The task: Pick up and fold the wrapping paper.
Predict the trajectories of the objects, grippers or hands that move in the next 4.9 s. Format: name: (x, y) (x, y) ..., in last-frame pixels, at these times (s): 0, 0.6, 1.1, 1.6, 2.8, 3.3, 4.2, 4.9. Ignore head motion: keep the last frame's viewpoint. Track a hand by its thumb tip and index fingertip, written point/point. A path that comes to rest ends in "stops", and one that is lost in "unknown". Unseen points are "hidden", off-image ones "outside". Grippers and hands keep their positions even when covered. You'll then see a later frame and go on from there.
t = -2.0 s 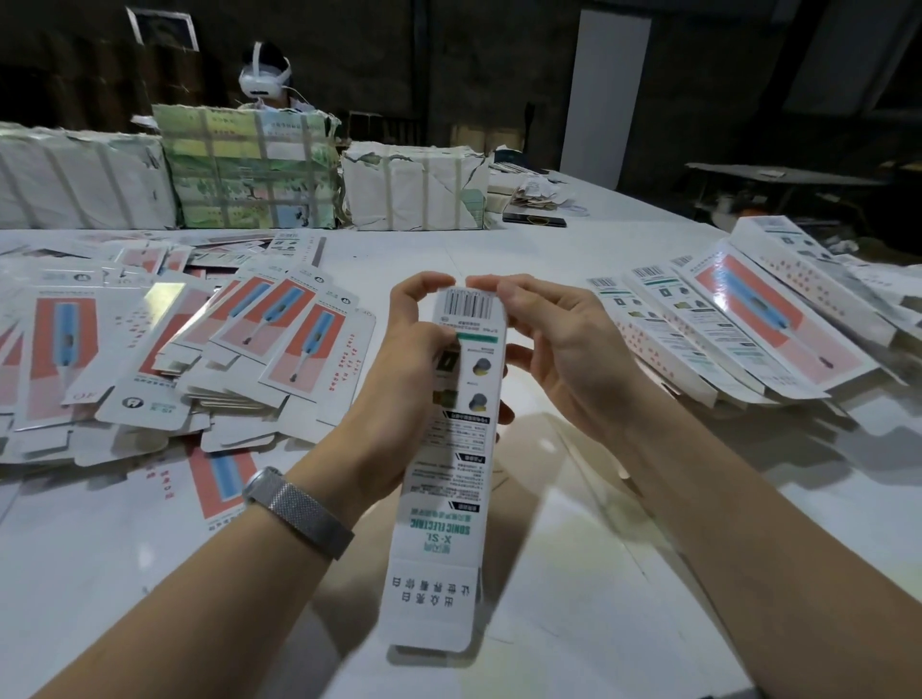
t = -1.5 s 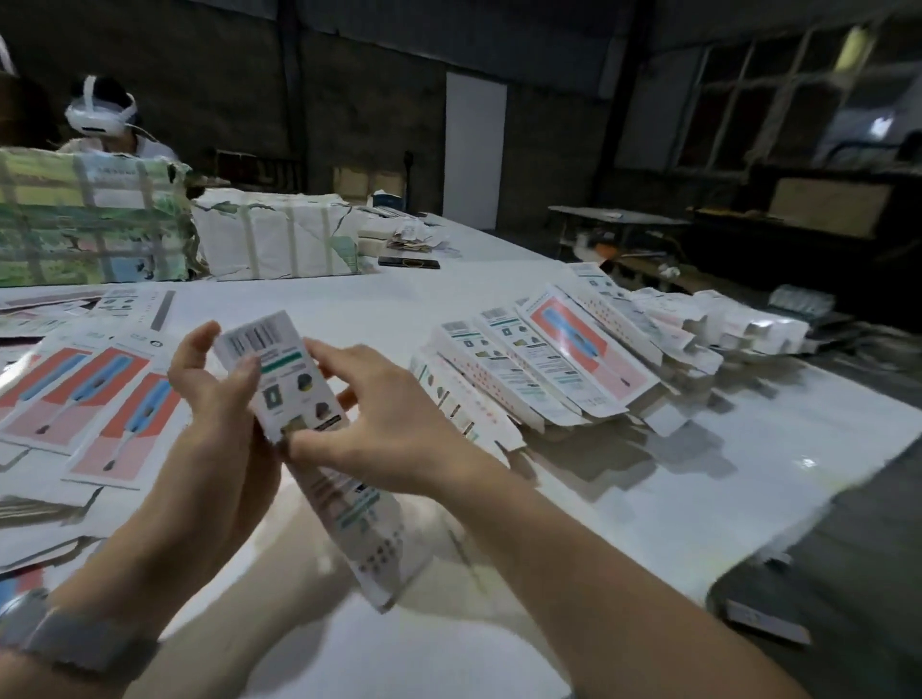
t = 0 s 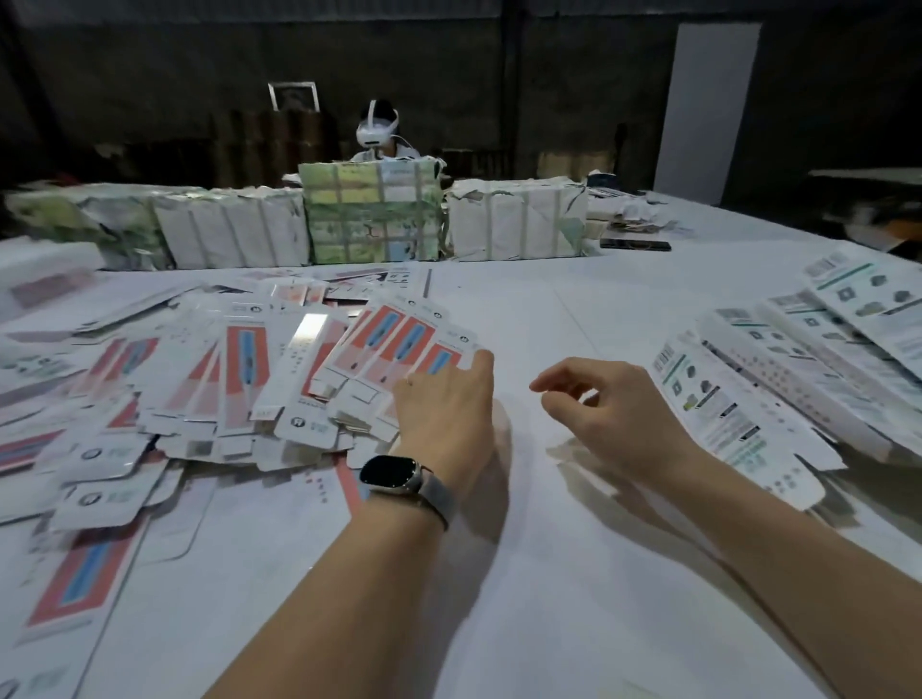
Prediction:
white toothbrush carton: (436, 368) (455, 360) (579, 370) (562, 422) (596, 457) (583, 455) (596, 487) (600, 496)
left hand: (458, 397)/(474, 363) (461, 408)/(462, 352) (553, 384)/(587, 329) (549, 321)/(590, 324) (596, 346)/(607, 326) (576, 344)/(574, 287) (584, 359)/(582, 296) (597, 372)/(605, 301)
right hand: (546, 395)/(529, 393) (562, 384)/(545, 379) (552, 340)/(591, 274) (573, 368)/(590, 273) (633, 306)/(641, 332) (606, 319)/(583, 311) (624, 305)/(623, 337) (624, 320)/(618, 328)

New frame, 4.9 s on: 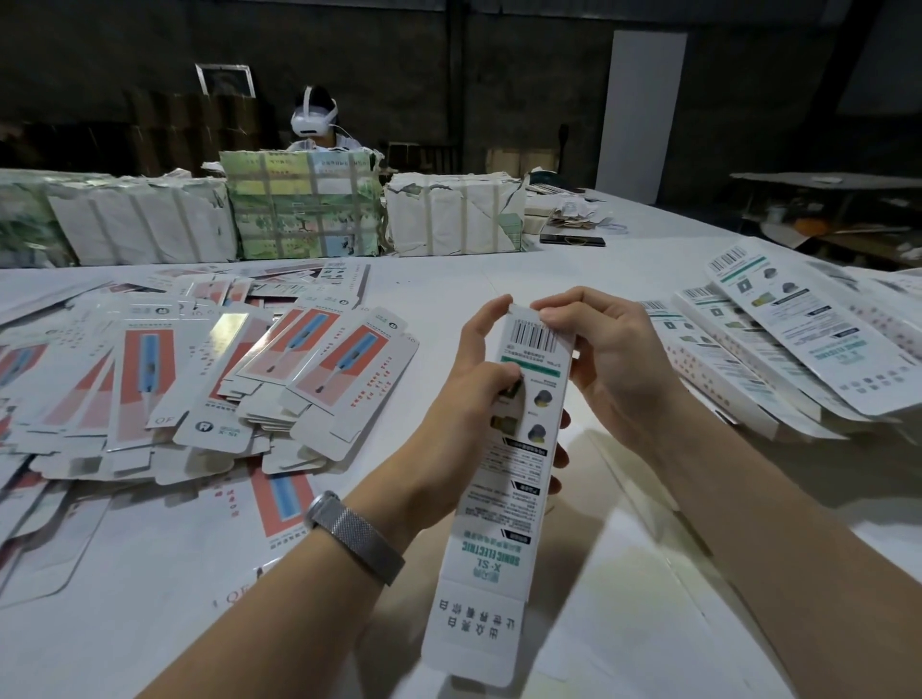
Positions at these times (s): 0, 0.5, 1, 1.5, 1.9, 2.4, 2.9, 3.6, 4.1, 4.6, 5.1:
white toothbrush carton: (507, 490) (490, 479) (506, 389) (792, 352) (801, 354) (806, 368) stops
white toothbrush carton: (346, 368) (346, 368) (346, 368) (346, 368) (346, 368) (346, 368) (361, 357) (522, 366) (509, 396) (485, 428) (493, 450)
left hand: (514, 365)/(519, 294) (490, 351)/(499, 302) (487, 319)/(447, 245) (484, 323)/(493, 293) (461, 380)/(466, 355) (413, 399)/(412, 356) (393, 409)/(367, 332) (541, 332)/(533, 270) (513, 379)/(440, 255) (512, 335)/(538, 346) (504, 330)/(526, 328)
right hand: (542, 312)/(535, 321) (543, 289)/(503, 306) (471, 382)/(469, 298) (712, 328)/(702, 289) (690, 292)/(691, 281) (456, 376)/(450, 374) (482, 379)/(468, 376) (518, 297)/(545, 230) (547, 302)/(530, 245) (519, 319)/(514, 307) (538, 298)/(566, 328)

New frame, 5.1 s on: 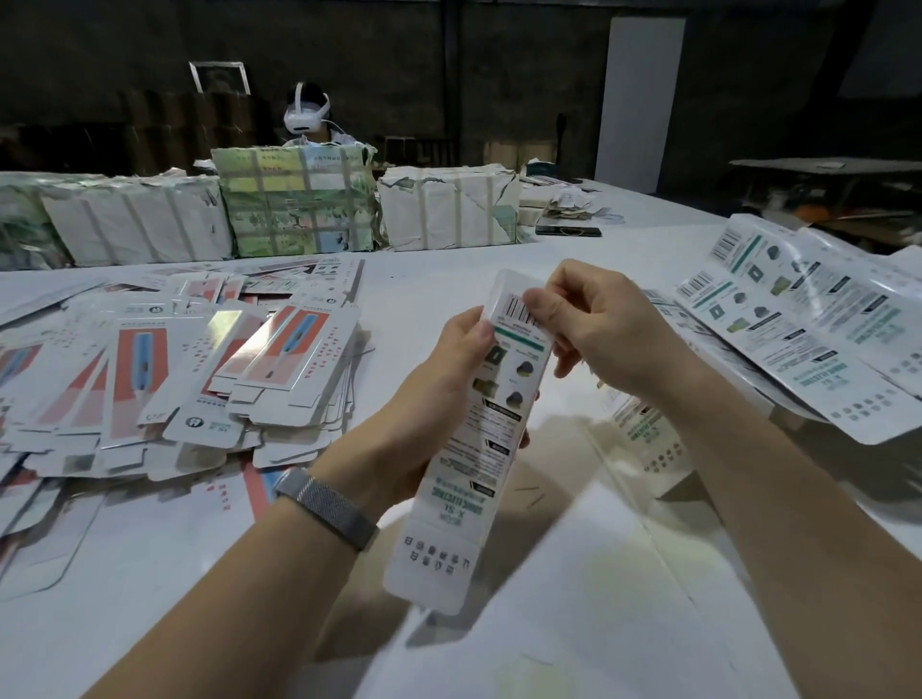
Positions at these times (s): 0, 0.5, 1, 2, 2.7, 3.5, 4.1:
white toothbrush carton: (475, 440) (485, 426) (476, 446) (478, 470) (456, 470) (616, 381) (895, 266)
left hand: (489, 321)/(513, 318) (478, 315)/(464, 255) (477, 312)/(486, 277) (503, 321)/(497, 259) (483, 315)/(498, 277) (519, 314)/(485, 219) (469, 323)/(522, 302)
right hand: (524, 288)/(553, 318) (506, 297)/(495, 266) (508, 302)/(509, 254) (534, 283)/(524, 307) (543, 269)/(491, 280) (515, 339)/(545, 226) (778, 251)/(777, 233)

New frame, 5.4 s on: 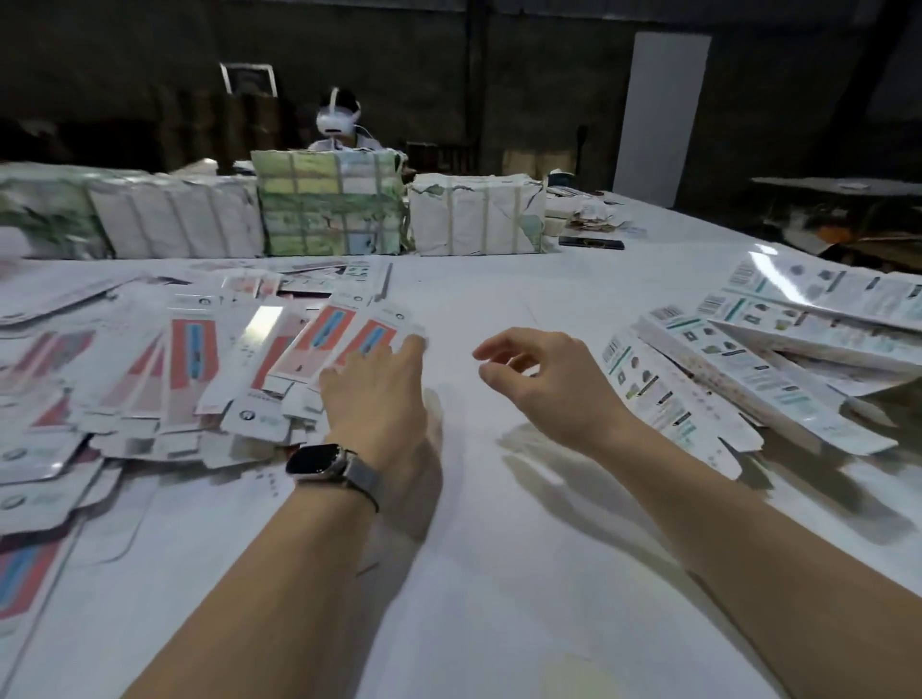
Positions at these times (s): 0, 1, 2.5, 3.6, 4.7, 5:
white toothbrush carton: (369, 346) (502, 396) (540, 413) (541, 455) (535, 494) (530, 493)
left hand: (403, 387)/(413, 343) (510, 394)/(547, 314) (540, 322)/(507, 269) (521, 322)/(518, 277) (556, 344)/(555, 281) (547, 339)/(559, 293)
right hand: (483, 368)/(471, 362) (536, 336)/(543, 254) (546, 313)/(560, 251) (551, 345)/(566, 287) (574, 310)/(569, 323) (579, 312)/(572, 327)

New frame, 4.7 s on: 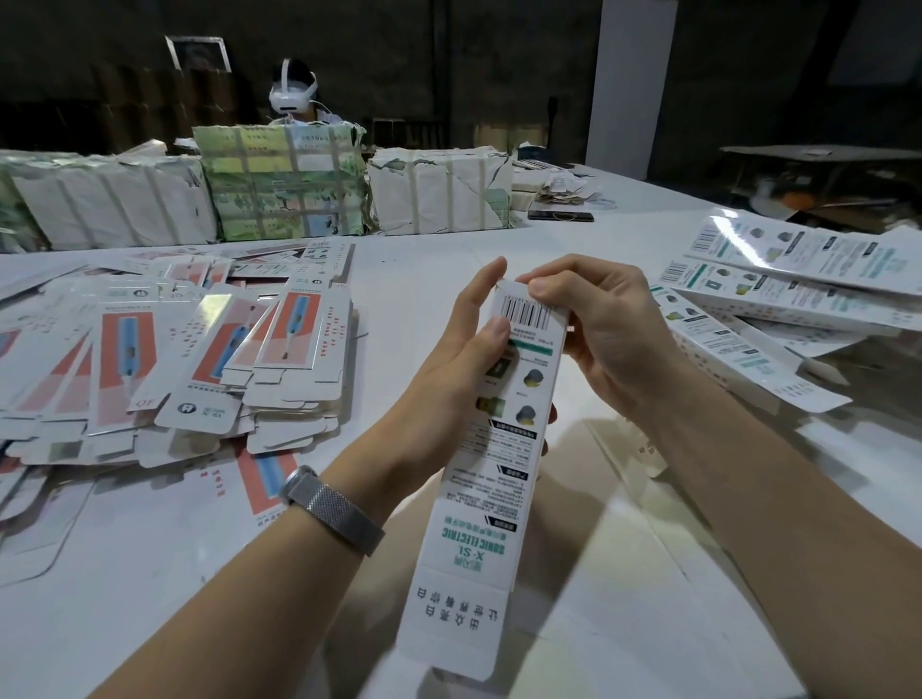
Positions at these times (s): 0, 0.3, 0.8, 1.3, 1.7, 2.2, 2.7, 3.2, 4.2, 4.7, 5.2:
white toothbrush carton: (487, 476) (481, 476) (476, 477) (489, 437) (542, 346) (714, 303) (725, 310) stops
white toothbrush carton: (294, 330) (294, 330) (294, 330) (294, 330) (294, 330) (294, 330) (294, 330) (365, 303) (443, 387) (476, 410) (471, 413)
left hand: (508, 317)/(506, 250) (499, 313)/(511, 263) (488, 309)/(508, 283) (464, 280)/(475, 251) (485, 273)/(429, 189) (469, 283)/(490, 257) (367, 376)/(346, 321) (348, 310)/(361, 276) (430, 285)/(505, 286) (495, 313)/(502, 289) (465, 321)/(455, 242)
right hand: (530, 282)/(524, 294) (534, 282)/(527, 299) (546, 266)/(512, 294) (522, 275)/(484, 252) (490, 330)/(494, 230) (691, 294)/(676, 260) (428, 336)/(410, 328) (462, 324)/(447, 298) (479, 283)/(482, 247) (517, 255)/(538, 287) (496, 257)/(489, 243)

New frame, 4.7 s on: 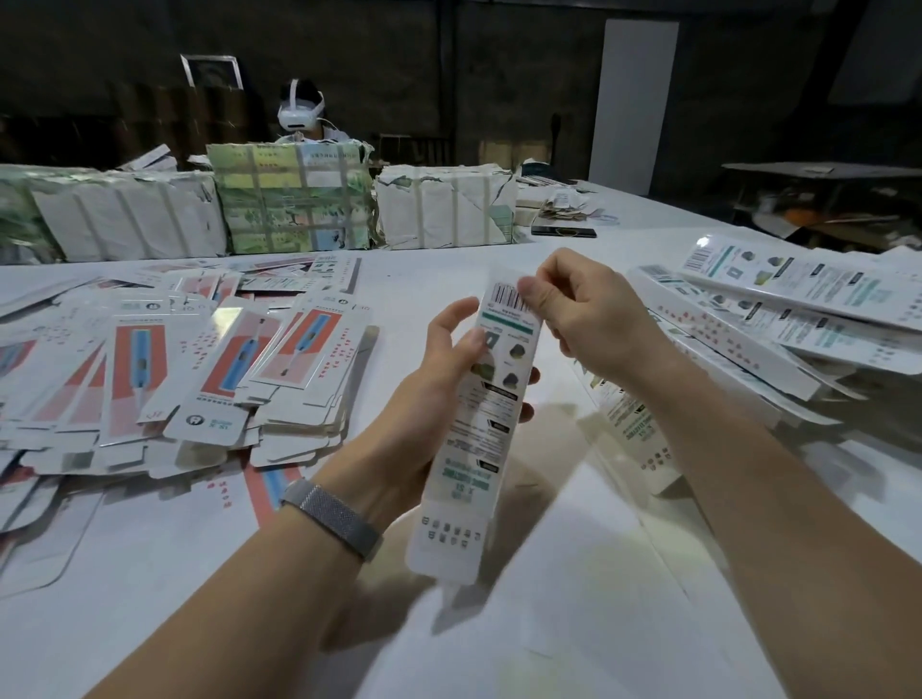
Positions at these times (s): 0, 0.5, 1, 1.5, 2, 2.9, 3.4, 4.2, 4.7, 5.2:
white toothbrush carton: (478, 425) (474, 429) (472, 449) (482, 462) (487, 479) (472, 467) (482, 380) (793, 312) (758, 305) (758, 305)
white toothbrush carton: (301, 347) (301, 347) (301, 347) (301, 347) (301, 347) (301, 347) (301, 347) (301, 347) (340, 344) (385, 367)
left hand: (498, 330)/(505, 307) (468, 338)/(460, 261) (456, 358)/(470, 292) (469, 319)/(447, 264) (489, 330)/(492, 279) (474, 318)/(479, 287) (414, 283)/(398, 243) (454, 363)/(456, 326) (371, 376)/(369, 339) (415, 394)/(376, 371)
right hand: (520, 274)/(541, 305) (499, 276)/(492, 262) (490, 292)/(468, 312) (502, 301)/(498, 264) (487, 309)/(484, 314) (497, 278)/(469, 294) (442, 344)/(441, 276) (689, 235)/(675, 212) (453, 361)/(436, 356) (471, 346)/(459, 344)

